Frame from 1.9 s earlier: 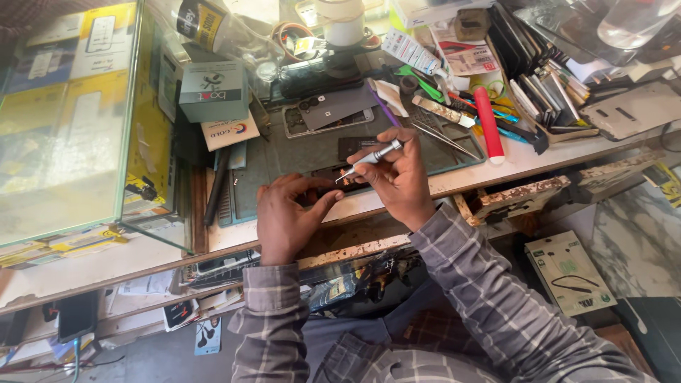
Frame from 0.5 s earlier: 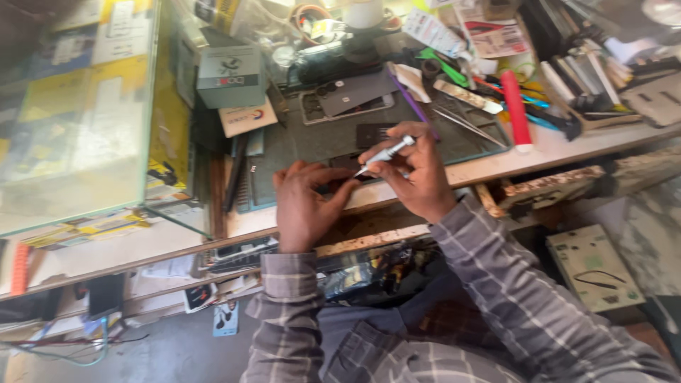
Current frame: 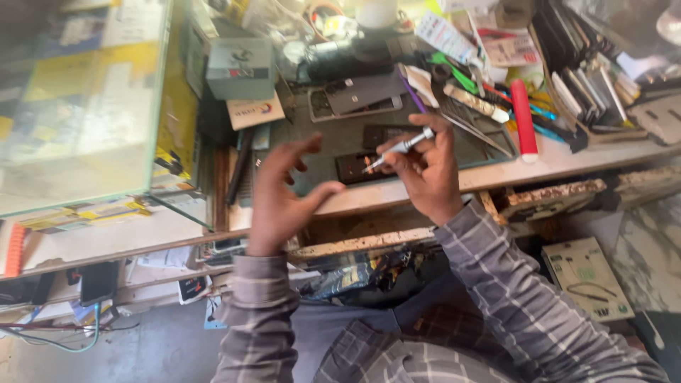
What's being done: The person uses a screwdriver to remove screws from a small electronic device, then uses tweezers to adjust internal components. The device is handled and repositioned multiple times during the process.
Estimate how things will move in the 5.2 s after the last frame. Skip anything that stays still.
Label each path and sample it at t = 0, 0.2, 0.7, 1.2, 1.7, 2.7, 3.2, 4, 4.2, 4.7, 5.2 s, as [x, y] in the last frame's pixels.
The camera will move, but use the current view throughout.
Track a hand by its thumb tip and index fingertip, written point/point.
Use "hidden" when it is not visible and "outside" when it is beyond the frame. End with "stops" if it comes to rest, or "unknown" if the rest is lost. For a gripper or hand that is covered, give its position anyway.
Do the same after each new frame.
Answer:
silver precision screwdriver: [400, 149] [402, 143] [416, 142] [402, 135] [393, 137] [384, 139] [387, 135] [388, 130] [386, 132] [449, 99] [432, 113]
left hand: [340, 191]/[312, 138] [357, 192]/[327, 152] [350, 190]/[334, 152] stops
right hand: [390, 157]/[414, 118] [391, 152]/[422, 104] [402, 150]/[434, 103] [387, 146]/[411, 105] [381, 149]/[389, 109] [374, 154]/[373, 116] [378, 149]/[375, 111] [376, 144]/[374, 105] [378, 142]/[377, 104] [427, 113]/[442, 67] [420, 126]/[432, 84]

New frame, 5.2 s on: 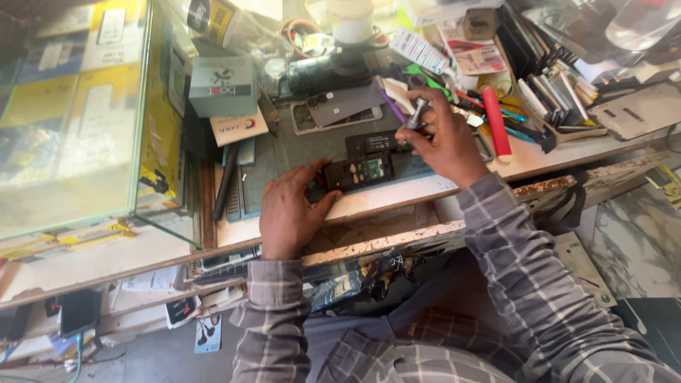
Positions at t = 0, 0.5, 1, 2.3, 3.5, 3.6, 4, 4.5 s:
silver precision screwdriver: [414, 120] [430, 107] [430, 107] [383, 146] stops
left hand: [338, 195]/[324, 160] [339, 194]/[325, 162] [341, 194]/[325, 161] [358, 184]/[352, 174] [350, 181]/[349, 175] [350, 182]/[349, 176] [351, 183]/[350, 177] [353, 184]/[347, 182]
right hand: [403, 133]/[412, 93] [413, 116]/[436, 80] [412, 118]/[433, 81] [370, 152]/[393, 115] stops

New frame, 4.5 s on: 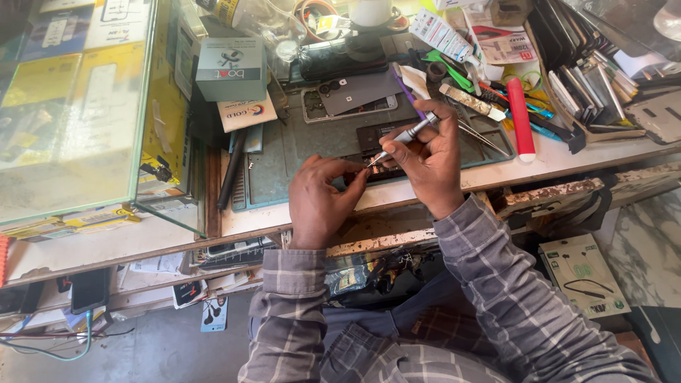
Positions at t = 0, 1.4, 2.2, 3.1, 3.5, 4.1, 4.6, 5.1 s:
silver precision screwdriver: [403, 138] [398, 142] [370, 150] [342, 164] [346, 158] [343, 160] [346, 152] [370, 172]
small black mobile phone: [377, 168] [377, 168] [361, 170] [347, 178] [350, 178] [350, 175] [351, 172] [369, 186]
left hand: [366, 174]/[359, 171] [369, 175]/[363, 170] [360, 199]/[339, 154] [358, 191]/[340, 167] [357, 192]/[339, 159] [358, 189]/[338, 161] [354, 188]/[337, 158] [375, 196]/[363, 171]
right hand: [388, 145]/[416, 104] [384, 151]/[409, 109] [359, 166]/[372, 124] [334, 182]/[319, 145] [338, 178]/[327, 139] [339, 175]/[326, 135] [338, 170]/[328, 126] [366, 190]/[358, 145]

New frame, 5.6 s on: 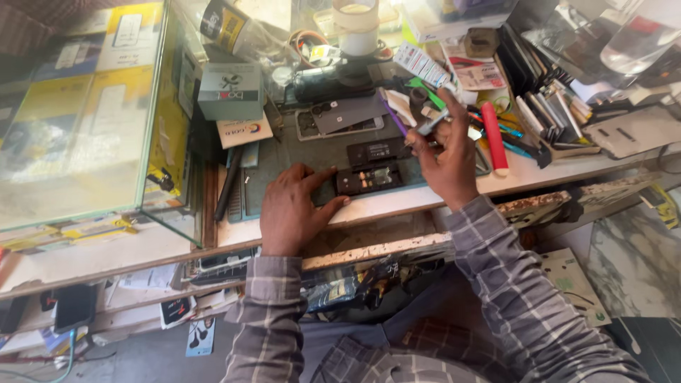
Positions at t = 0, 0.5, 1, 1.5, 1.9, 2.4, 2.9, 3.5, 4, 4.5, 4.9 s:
silver precision screwdriver: [428, 128] [420, 128] [405, 145] [388, 160] [388, 161] [385, 166] [385, 167] [396, 162] [397, 170] [387, 178] [379, 172]
left hand: [348, 204]/[331, 170] [350, 203]/[333, 170] [348, 182]/[350, 163] [356, 192]/[355, 182] [357, 194]/[353, 186] [356, 194]/[353, 187] [353, 193]/[355, 181] [353, 191]/[333, 171] stops
right hand: [410, 134]/[441, 90] [407, 139]/[424, 105] [393, 151]/[419, 111] [379, 171]/[397, 131] [377, 172]/[395, 133] [375, 178]/[390, 137] [375, 179]/[390, 141] [384, 172]/[408, 128] [385, 181]/[403, 139] [377, 187]/[378, 154] [368, 185]/[366, 149]

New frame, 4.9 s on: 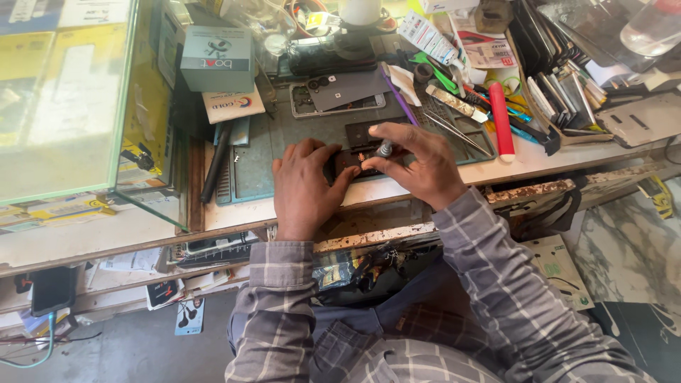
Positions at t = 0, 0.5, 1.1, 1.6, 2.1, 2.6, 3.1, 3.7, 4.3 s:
silver precision screwdriver: [384, 150] [387, 148] [380, 149] [383, 139] [394, 137] [470, 89] [464, 105] hidden hidden
small black mobile phone: [362, 162] [363, 162] [364, 162] [364, 164] [373, 162] [377, 158] [380, 159] [379, 156] [378, 154]
flat black phone battery: [372, 131] [372, 131] [372, 131] [372, 131] [372, 131] [372, 131] [372, 131] [372, 131] [402, 120]
right hand: [371, 164]/[372, 125] [378, 164]/[379, 125] [373, 163]/[367, 121] [379, 159]/[378, 114] [389, 153]/[391, 100] [445, 111]/[488, 35] [454, 114]/[465, 78] [405, 129]/[400, 113] [399, 131]/[406, 117]

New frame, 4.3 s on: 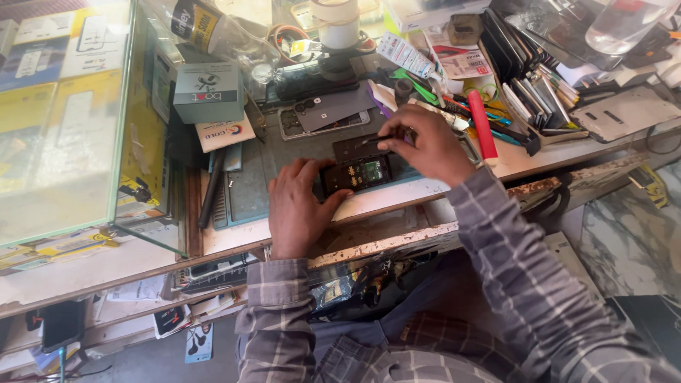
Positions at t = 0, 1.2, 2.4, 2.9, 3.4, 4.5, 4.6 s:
small black mobile phone: [356, 174] [354, 167] [359, 171] [357, 173] [320, 167] [329, 176] [326, 177]
flat black phone battery: [380, 139] [379, 165] [369, 173] [367, 173] hidden hidden hidden
left hand: [350, 195]/[328, 163] [353, 188]/[347, 168] [367, 182]/[364, 160] [360, 179]/[365, 178] [319, 167]/[315, 159] [317, 177]/[311, 143] [314, 176]/[309, 141]
right hand: [381, 149]/[386, 136] [381, 174]/[387, 161] [371, 188]/[372, 163] [373, 184]/[374, 161] [382, 161]/[379, 144] [358, 182]/[346, 165] [347, 188]/[331, 170]

